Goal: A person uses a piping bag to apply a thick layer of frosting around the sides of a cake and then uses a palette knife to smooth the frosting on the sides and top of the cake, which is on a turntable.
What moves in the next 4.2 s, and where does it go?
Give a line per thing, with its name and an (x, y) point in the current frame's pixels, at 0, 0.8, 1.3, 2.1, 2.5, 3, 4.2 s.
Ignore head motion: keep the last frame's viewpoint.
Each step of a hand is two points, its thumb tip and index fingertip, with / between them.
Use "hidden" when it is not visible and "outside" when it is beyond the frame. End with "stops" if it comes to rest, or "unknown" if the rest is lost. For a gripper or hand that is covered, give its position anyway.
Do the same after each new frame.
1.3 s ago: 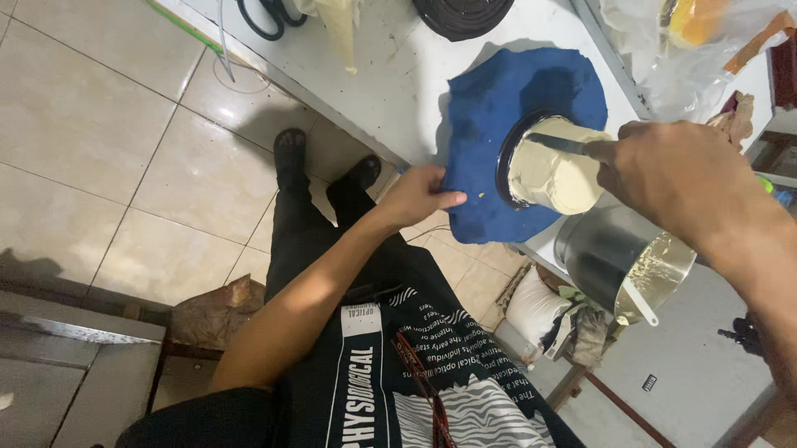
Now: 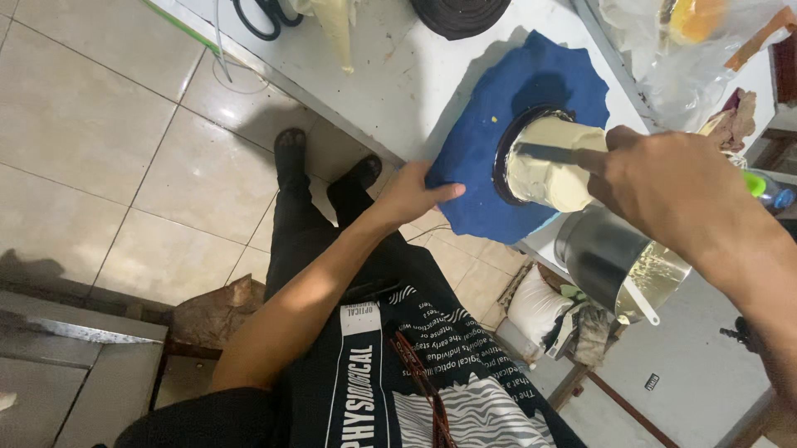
metal palette knife: (558, 154) (551, 160) (551, 163) stops
left hand: (465, 187)/(455, 189) (464, 178)/(449, 182) (466, 179)/(462, 176) (469, 170)/(444, 183) (466, 163)/(450, 158) (464, 185)/(463, 179) (471, 191)/(457, 192)
right hand: (592, 175)/(630, 177) (612, 179)/(615, 180) (618, 186)/(635, 194) (596, 180)/(637, 184) (603, 185)/(637, 196) (594, 194)/(586, 176) (594, 184)/(622, 188)

